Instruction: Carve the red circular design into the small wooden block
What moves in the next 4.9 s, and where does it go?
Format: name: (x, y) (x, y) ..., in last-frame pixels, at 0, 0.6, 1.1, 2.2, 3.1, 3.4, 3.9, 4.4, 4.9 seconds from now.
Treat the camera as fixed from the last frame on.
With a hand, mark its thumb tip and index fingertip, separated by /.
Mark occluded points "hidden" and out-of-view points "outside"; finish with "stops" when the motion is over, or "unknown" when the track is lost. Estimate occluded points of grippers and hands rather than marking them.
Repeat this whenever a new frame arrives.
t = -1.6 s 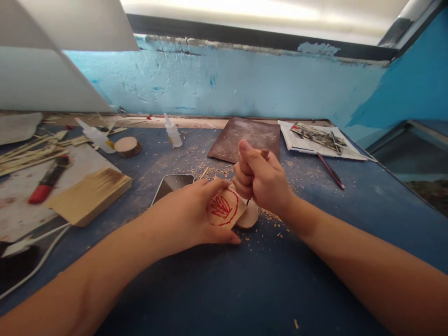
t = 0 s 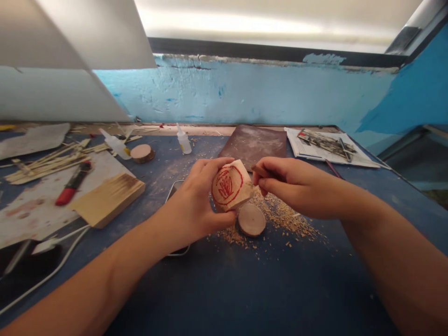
small wooden block with red circular design: (232, 185) (230, 181) (232, 182) (236, 182) (239, 202) (239, 210) (236, 206) stops
wood-handled carving knife: (262, 172) (264, 182) (268, 179) hidden (265, 170) (264, 176) (258, 200) (262, 210) (263, 199)
left hand: (232, 209)/(235, 163) (238, 204)/(228, 154) (248, 211)/(228, 162) (250, 183)/(248, 172) (239, 227)/(248, 178) (235, 238)/(249, 188) (231, 226)/(252, 193) (234, 227)/(248, 186) (236, 225)/(247, 179)
right hand: (259, 184)/(264, 191) (256, 194)/(272, 197) (243, 186)/(252, 197) (241, 167)/(237, 175) (244, 172)/(242, 183) (246, 165)/(244, 168) (272, 146)/(270, 181) (278, 142)/(289, 175) (275, 138)/(279, 166)

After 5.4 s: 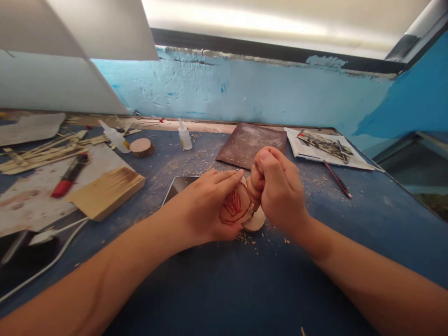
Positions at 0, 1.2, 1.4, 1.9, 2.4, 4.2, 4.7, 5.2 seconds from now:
left hand: (237, 221)/(248, 179) (236, 218)/(248, 181) (237, 220)/(248, 183) (239, 224)/(238, 197) (241, 224)/(238, 193) unknown

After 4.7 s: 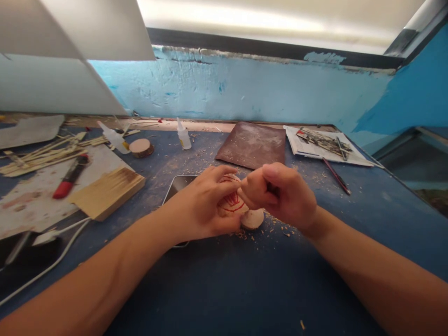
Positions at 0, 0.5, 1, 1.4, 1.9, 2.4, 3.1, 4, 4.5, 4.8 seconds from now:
small wooden block with red circular design: (233, 201) (238, 203) (236, 206) (236, 209) (237, 211) (235, 213) (235, 207) stops
wood-handled carving knife: hidden (255, 202) (257, 204) (259, 205) (257, 205) (254, 209) (253, 210) (255, 210) (254, 208) (264, 176)
left hand: (241, 219)/(247, 200) (244, 212)/(244, 204) (242, 218)/(242, 209) (236, 222)/(242, 212) (238, 222)/(239, 213) (237, 224)/(237, 217) (234, 227)/(246, 209) unknown
right hand: (266, 164)/(281, 205) (267, 129)/(281, 187) (255, 150)/(273, 192) (268, 136)/(283, 189) (270, 117)/(278, 183) (262, 127)/(274, 189) (272, 133)/(280, 185) (246, 142)/(262, 189) (254, 134)/(267, 188) (240, 159)/(263, 192)

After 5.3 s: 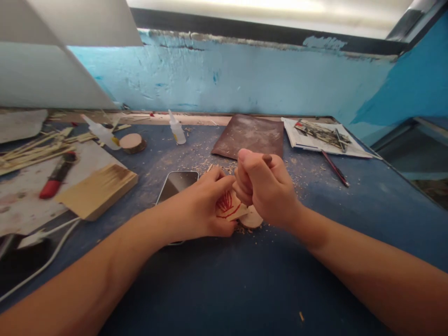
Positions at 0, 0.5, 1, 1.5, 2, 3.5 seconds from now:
wood-handled carving knife: (265, 162) (251, 205) (252, 200) (249, 207) stops
left hand: (231, 225)/(244, 196) (231, 225)/(242, 197) (232, 227)/(240, 200) (231, 226)/(242, 196) (230, 224)/(242, 196) (200, 184)/(182, 176)
right hand: (235, 145)/(257, 186) (236, 149)/(263, 184) (242, 142)/(266, 179) (240, 148)/(261, 185) (234, 151)/(256, 185) (237, 152)/(256, 182)

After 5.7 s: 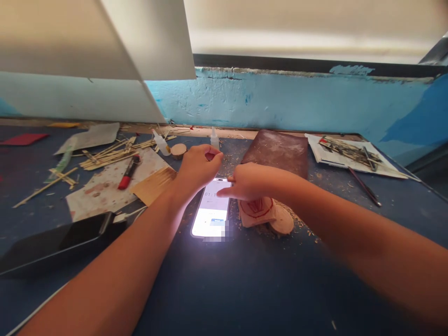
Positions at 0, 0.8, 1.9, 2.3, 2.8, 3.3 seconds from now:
left hand: (223, 156)/(222, 158) (223, 201)/(215, 176) (217, 190)/(202, 188) (224, 192)/(203, 190) (229, 177)/(209, 179) (261, 241)/(266, 198)

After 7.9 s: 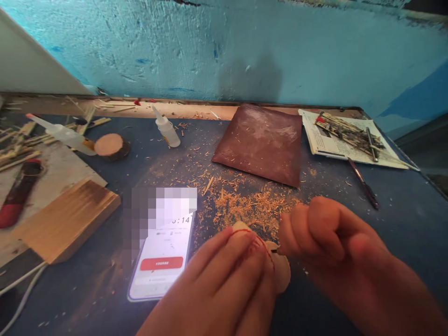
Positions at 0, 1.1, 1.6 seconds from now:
small wooden block with red circular design: (255, 250) (262, 264) (265, 261)
wood-handled carving knife: (279, 251) (308, 314) (309, 310)
left hand: (254, 294)/(284, 280) (264, 290)/(277, 252) (274, 282)/(277, 241)

